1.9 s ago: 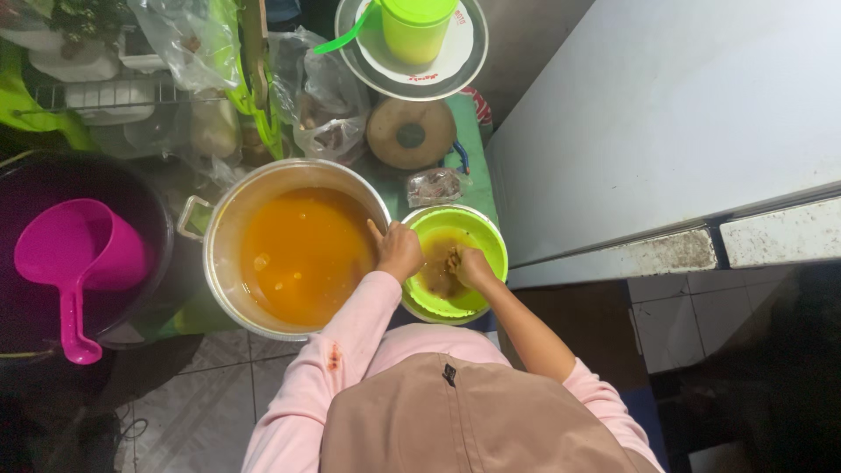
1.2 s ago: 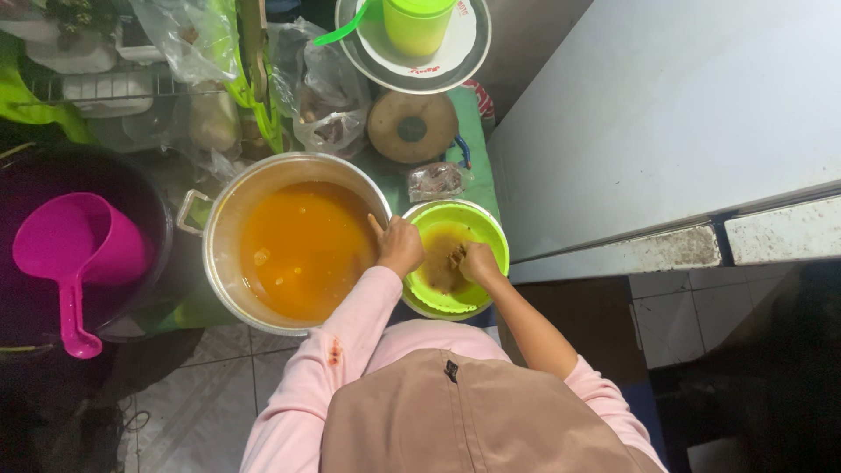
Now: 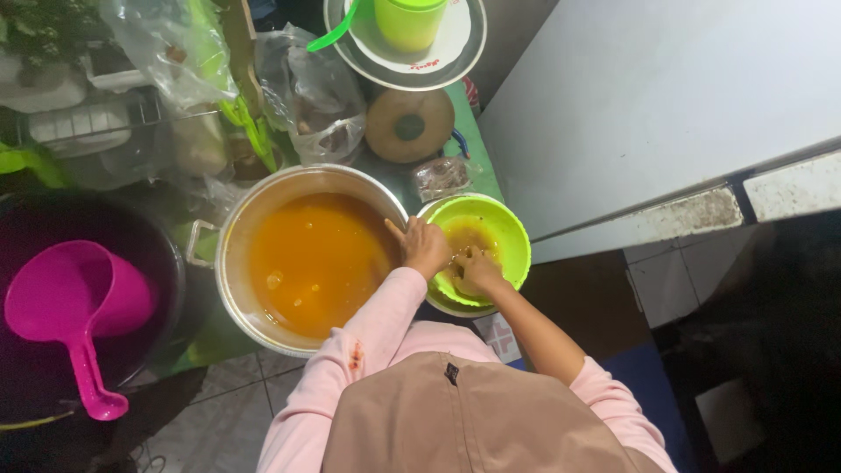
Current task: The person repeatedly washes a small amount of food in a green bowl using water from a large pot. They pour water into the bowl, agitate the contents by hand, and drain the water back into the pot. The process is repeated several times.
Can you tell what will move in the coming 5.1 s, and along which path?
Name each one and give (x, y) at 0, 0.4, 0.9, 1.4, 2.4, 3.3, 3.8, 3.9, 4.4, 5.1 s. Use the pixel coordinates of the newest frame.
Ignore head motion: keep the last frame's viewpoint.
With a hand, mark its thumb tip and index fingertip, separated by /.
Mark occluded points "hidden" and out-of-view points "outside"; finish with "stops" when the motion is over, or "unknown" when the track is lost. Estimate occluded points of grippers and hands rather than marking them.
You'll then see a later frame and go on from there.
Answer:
brown food pulp: (460, 265) (462, 263) (466, 254) (469, 247) (466, 252) (467, 247) (470, 245) (470, 246) (464, 241) (455, 271)
right hand: (454, 278)/(455, 261) (465, 261)/(457, 259) (462, 249)/(468, 257) (478, 251)/(472, 245) (463, 253)/(465, 254) (470, 250)/(468, 250) (468, 248)/(471, 244) (467, 249)/(473, 249) (442, 266)/(445, 234) (453, 279)/(450, 272)

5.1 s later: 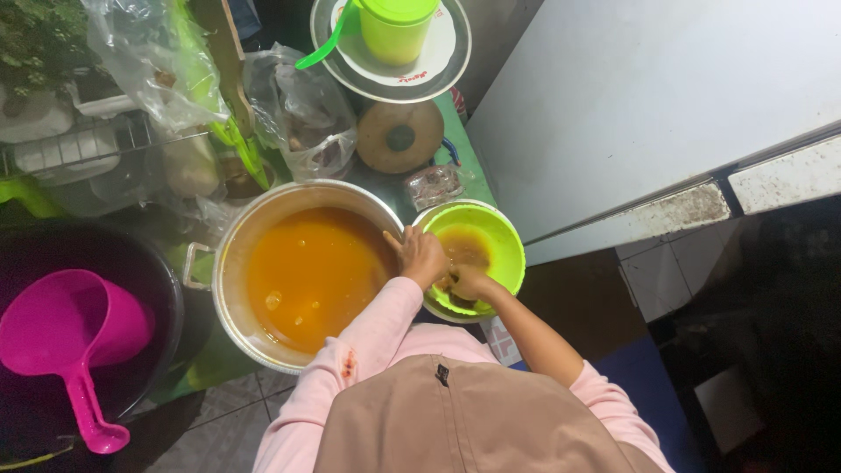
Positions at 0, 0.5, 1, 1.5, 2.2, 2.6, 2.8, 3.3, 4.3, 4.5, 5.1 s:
brown food pulp: (452, 277) (466, 251) (460, 257) (462, 256) (463, 257) (464, 255) (467, 255) (455, 244) (461, 277) (465, 256) (460, 253)
right hand: (450, 286)/(447, 279) (474, 255)/(469, 244) (464, 265)/(461, 261) (457, 258)/(461, 257) (456, 263)/(456, 252) (468, 256)/(463, 246) (465, 254)/(468, 254) (432, 271)/(439, 240) (458, 276)/(456, 275) (468, 256)/(459, 254) (455, 264)/(461, 259)

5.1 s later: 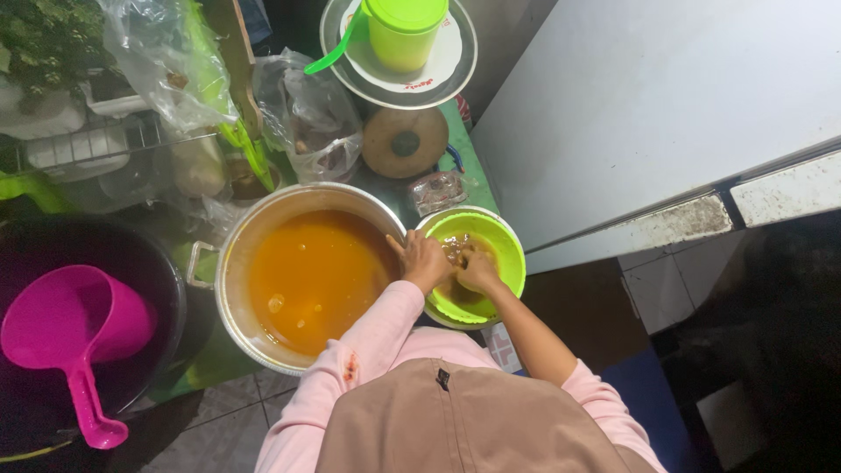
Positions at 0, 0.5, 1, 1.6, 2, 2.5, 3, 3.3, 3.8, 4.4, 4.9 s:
brown food pulp: (461, 258) (466, 263) (465, 259) (468, 256) (465, 258) (467, 254) (457, 262) (455, 281) (459, 278) (466, 254) (463, 257)
right hand: (456, 269)/(462, 263) (464, 263)/(467, 264) (469, 261)/(467, 260) (475, 260)/(469, 256) (467, 258)/(465, 255) (469, 255)/(464, 244) (428, 279)/(436, 248) (447, 297)/(447, 283) (461, 283)/(456, 278) (466, 254)/(466, 252) (467, 259)/(463, 256)

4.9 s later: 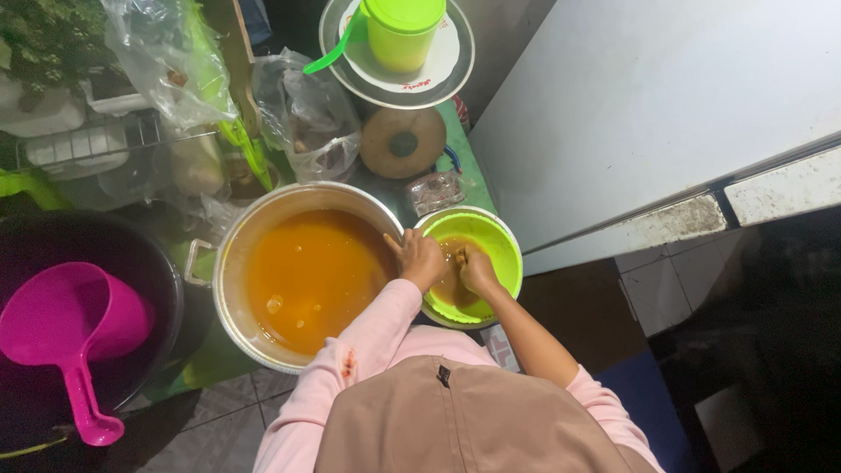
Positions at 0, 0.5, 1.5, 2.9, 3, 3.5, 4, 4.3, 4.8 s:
brown food pulp: (461, 258) (463, 259) (465, 259) (449, 259) (452, 261) (457, 283) (460, 251) stops
left hand: (442, 256)/(432, 251) (439, 256)/(432, 250) (442, 256)/(435, 239) (470, 317)/(456, 313) (470, 316)/(458, 310) (469, 315)/(457, 311) (469, 316)/(457, 313) (470, 313)/(457, 310) (471, 312)/(457, 302)
right hand: (465, 260)/(461, 257) (461, 257)/(463, 256) (467, 258)/(463, 251) (444, 289)/(432, 261) (449, 291)/(438, 268) (456, 295)/(450, 291) (460, 246)/(457, 251) (449, 244)/(450, 244) (450, 256)/(444, 256)

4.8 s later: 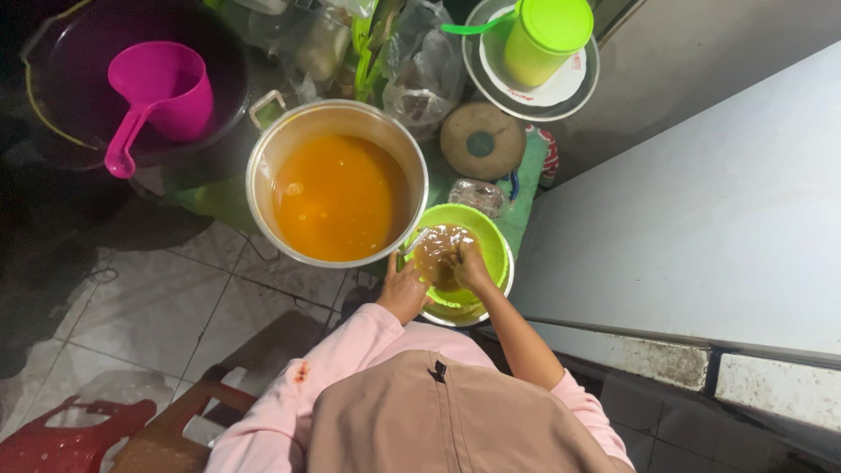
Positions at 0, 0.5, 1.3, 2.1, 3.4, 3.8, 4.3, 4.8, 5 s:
left hand: (432, 302)/(427, 287) (421, 299)/(422, 292) (427, 301)/(428, 296) (448, 309)/(442, 306) stops
right hand: (450, 253)/(445, 249) (450, 257)/(453, 251) (467, 259)/(462, 264) (437, 271)/(432, 245) (458, 252)/(452, 250) (457, 246)/(454, 247) (454, 248)/(462, 258) (460, 256)/(456, 250) (460, 250)/(458, 247)

